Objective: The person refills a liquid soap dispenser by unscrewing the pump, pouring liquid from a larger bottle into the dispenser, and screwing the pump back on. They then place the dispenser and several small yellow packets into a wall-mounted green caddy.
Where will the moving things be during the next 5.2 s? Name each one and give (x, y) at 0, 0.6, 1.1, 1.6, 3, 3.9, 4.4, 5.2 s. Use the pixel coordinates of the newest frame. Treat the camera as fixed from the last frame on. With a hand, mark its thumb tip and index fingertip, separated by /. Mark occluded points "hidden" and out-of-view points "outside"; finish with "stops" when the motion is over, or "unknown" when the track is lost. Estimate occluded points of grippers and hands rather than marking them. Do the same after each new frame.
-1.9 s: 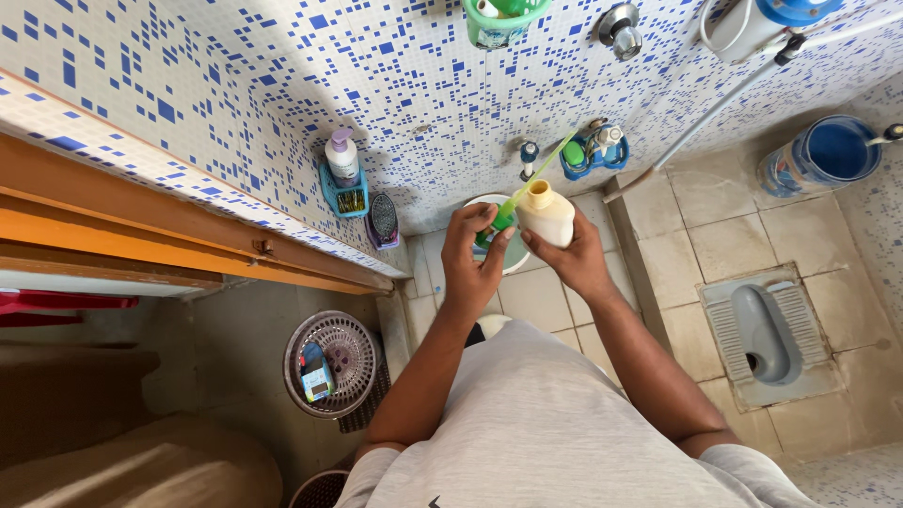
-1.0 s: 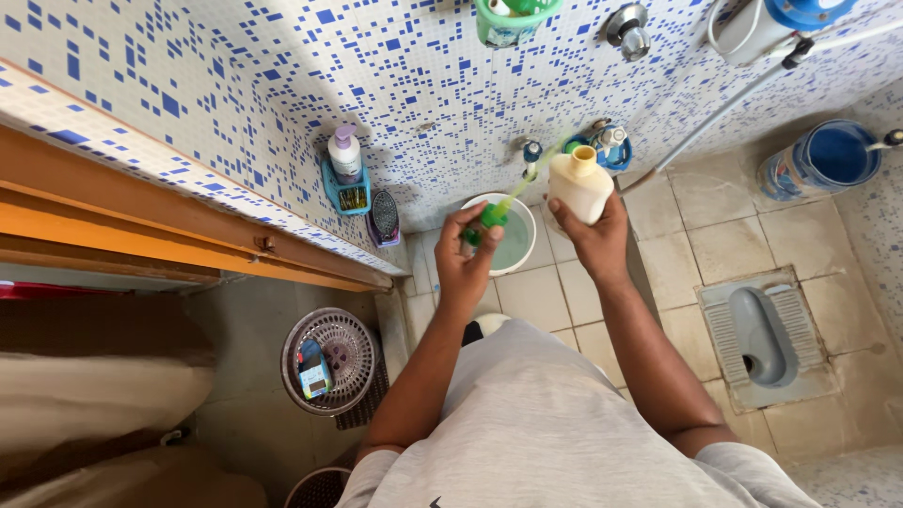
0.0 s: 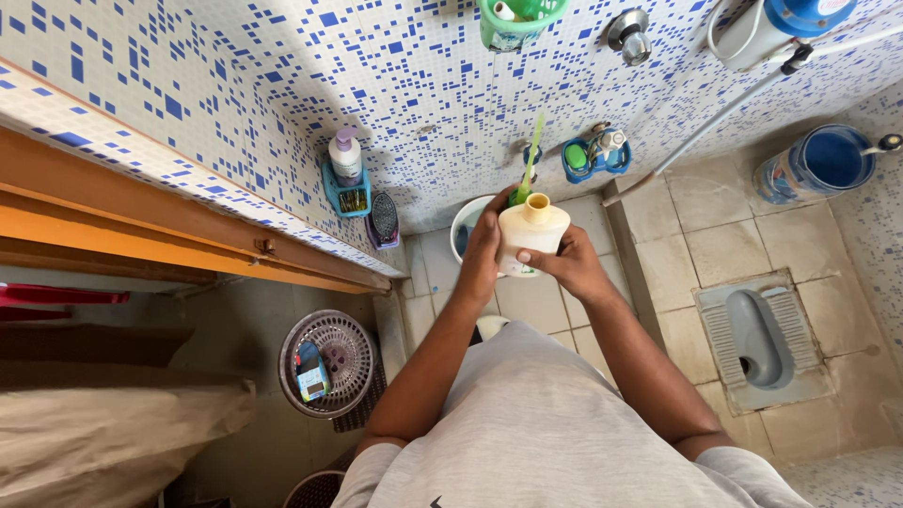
cream soap dispenser bottle: (531, 237) (490, 226) (490, 227) (493, 227) (505, 230) (526, 242) (535, 247) (531, 255)
green dispenser pump with tube: (519, 196) (565, 160) (577, 171) (569, 183) (626, 188) (566, 208) (552, 212) (541, 207)
left hand: (497, 215)/(515, 187) (502, 230)/(491, 204) (506, 235)/(490, 207) (511, 236)/(494, 209) (523, 244)/(509, 213) (543, 259)/(531, 222) (551, 262)/(539, 228) (546, 256)/(538, 230)
right hand: (523, 256)/(521, 227) (535, 241)/(551, 185) (570, 209)/(586, 189) (601, 187)/(589, 190) (635, 193)/(631, 183) (572, 211)/(565, 198) (558, 211)/(549, 203) (559, 214)/(537, 205)

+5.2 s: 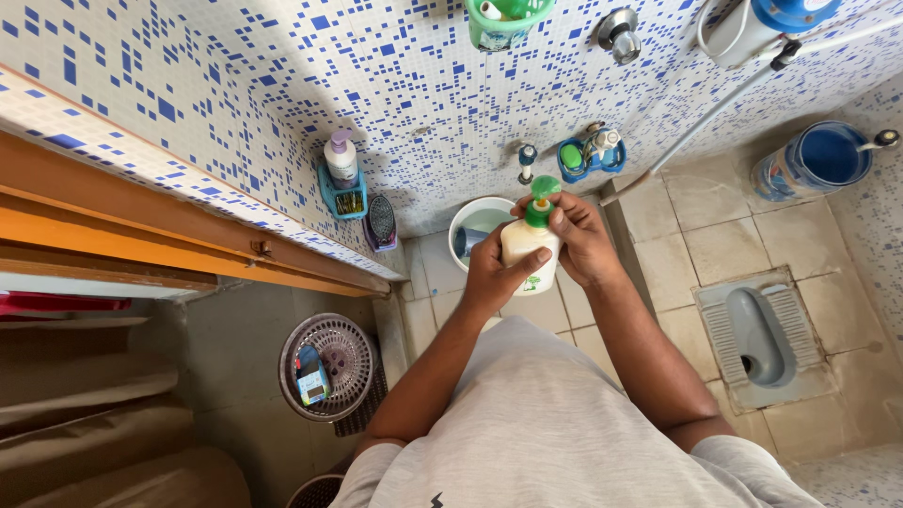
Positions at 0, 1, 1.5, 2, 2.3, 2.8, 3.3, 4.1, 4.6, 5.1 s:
left hand: (544, 255)/(537, 229) (541, 252)/(531, 227) (532, 245)/(520, 218) (541, 253)/(531, 225) stops
right hand: (558, 213)/(535, 204) (554, 204)/(551, 207) (546, 223)/(556, 213) (553, 213)/(534, 195) (557, 221)/(527, 207) (563, 223)/(528, 201) (561, 225)/(528, 195) (551, 223)/(521, 207) (557, 206)/(533, 191) (539, 225)/(520, 202)

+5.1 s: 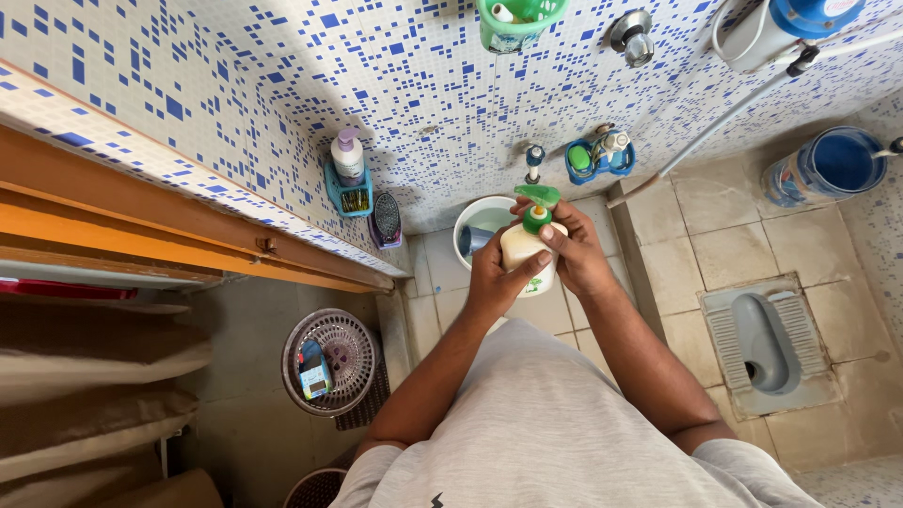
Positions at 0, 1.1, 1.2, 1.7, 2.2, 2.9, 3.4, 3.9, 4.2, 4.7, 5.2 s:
right hand: (544, 228)/(525, 204) (557, 226)/(534, 208) (561, 226)/(535, 212) (565, 215)/(553, 207) (554, 225)/(533, 209) (551, 229)/(533, 210) (566, 217)/(526, 207) (557, 225)/(542, 205) (566, 228)/(532, 206) (566, 228)/(546, 207) (556, 232)/(544, 203)

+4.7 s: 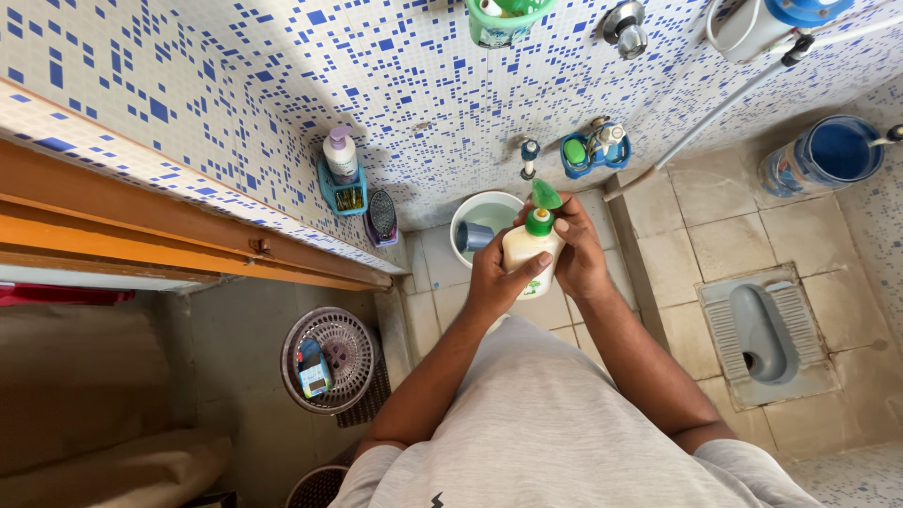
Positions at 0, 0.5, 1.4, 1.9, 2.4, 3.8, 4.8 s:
cream soap dispenser bottle: (532, 255) (529, 257) (531, 257) (532, 256) (532, 257) (538, 272) (511, 243)
left hand: (545, 258)/(538, 233) (546, 258)/(538, 231) (547, 259)/(539, 231) (547, 259)/(538, 231) (546, 259)/(537, 233) (548, 272)/(543, 245) (530, 249)/(509, 215)
right hand: (561, 225)/(542, 204) (552, 229)/(539, 200) (555, 230)/(532, 209) (557, 232)/(532, 208) (552, 231)/(529, 213) (561, 247)/(536, 235) (521, 241)/(513, 214)

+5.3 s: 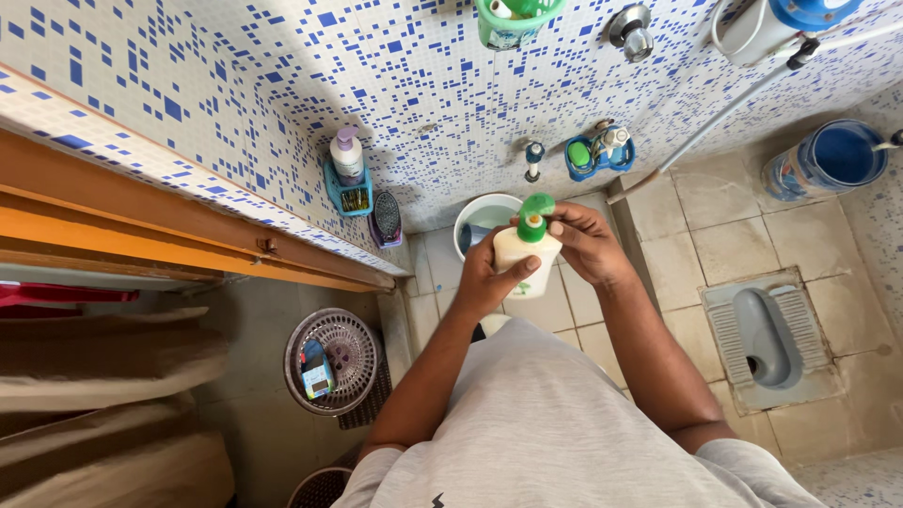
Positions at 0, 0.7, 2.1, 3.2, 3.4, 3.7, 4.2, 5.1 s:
cream soap dispenser bottle: (526, 261) (546, 309) (522, 254) (520, 279) (521, 272) (526, 284) (533, 271) (528, 255)
green dispenser pump with tube: (533, 219) (569, 246) (538, 207) (496, 227) (492, 229) (498, 235) (513, 210) (494, 220)
left hand: (537, 263)/(530, 232) (545, 290)/(548, 259) (540, 251)/(520, 230) (516, 261)/(546, 255) (529, 266)/(552, 257) (532, 280)/(538, 279) (500, 208)/(548, 222) (531, 252)/(563, 218)
right hand: (553, 226)/(533, 213) (588, 263)/(553, 271) (533, 228)/(519, 198) (524, 293)/(510, 230) (522, 293)/(511, 234) (528, 300)/(503, 251) (548, 273)/(513, 260) (522, 280)/(514, 239)

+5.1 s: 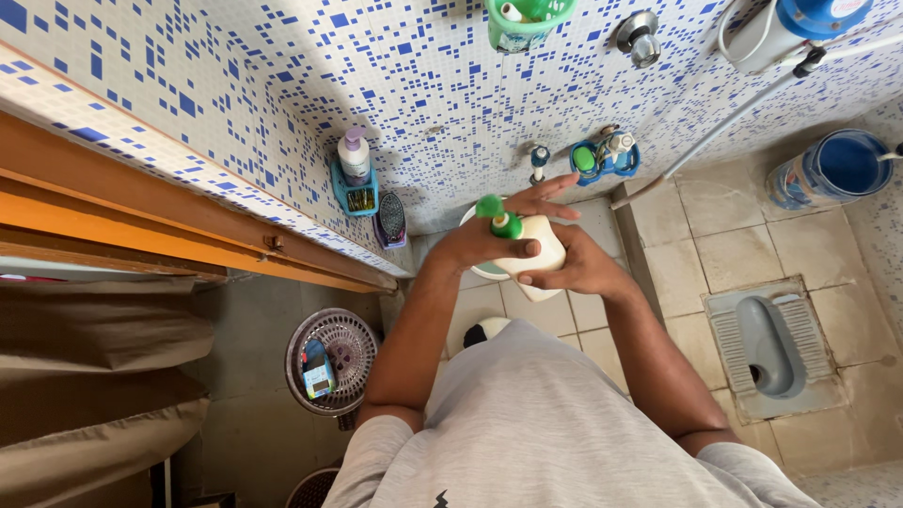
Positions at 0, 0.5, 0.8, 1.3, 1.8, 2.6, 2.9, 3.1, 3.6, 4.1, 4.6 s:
cream soap dispenser bottle: (533, 255) (531, 279) (530, 287) (534, 276) (533, 262) (532, 223) (524, 210) (531, 209) (532, 209) (536, 203) (515, 197)
green dispenser pump with tube: (501, 219) (503, 229) (503, 230) (517, 217) (522, 206) (525, 155) (517, 153) (525, 159) (533, 161) (544, 172) (506, 151)
left hand: (537, 252)/(569, 219) (528, 261)/(531, 266) (528, 266)/(524, 271) (507, 238)/(558, 202) (507, 197)/(533, 170) (509, 205)/(530, 193) (515, 204)/(524, 184) (523, 210)/(527, 185) (528, 214)/(530, 188) (539, 220)/(535, 183) (501, 203)/(507, 167)
right hand: (527, 281)/(519, 240) (530, 293)/(517, 264) (539, 293)/(510, 266) (545, 281)/(512, 269) (535, 270)/(517, 252) (570, 198)/(537, 213) (537, 205)/(549, 185) (536, 203)/(549, 185) (540, 209)/(550, 187) (550, 202)/(558, 192) (545, 202)/(541, 175)

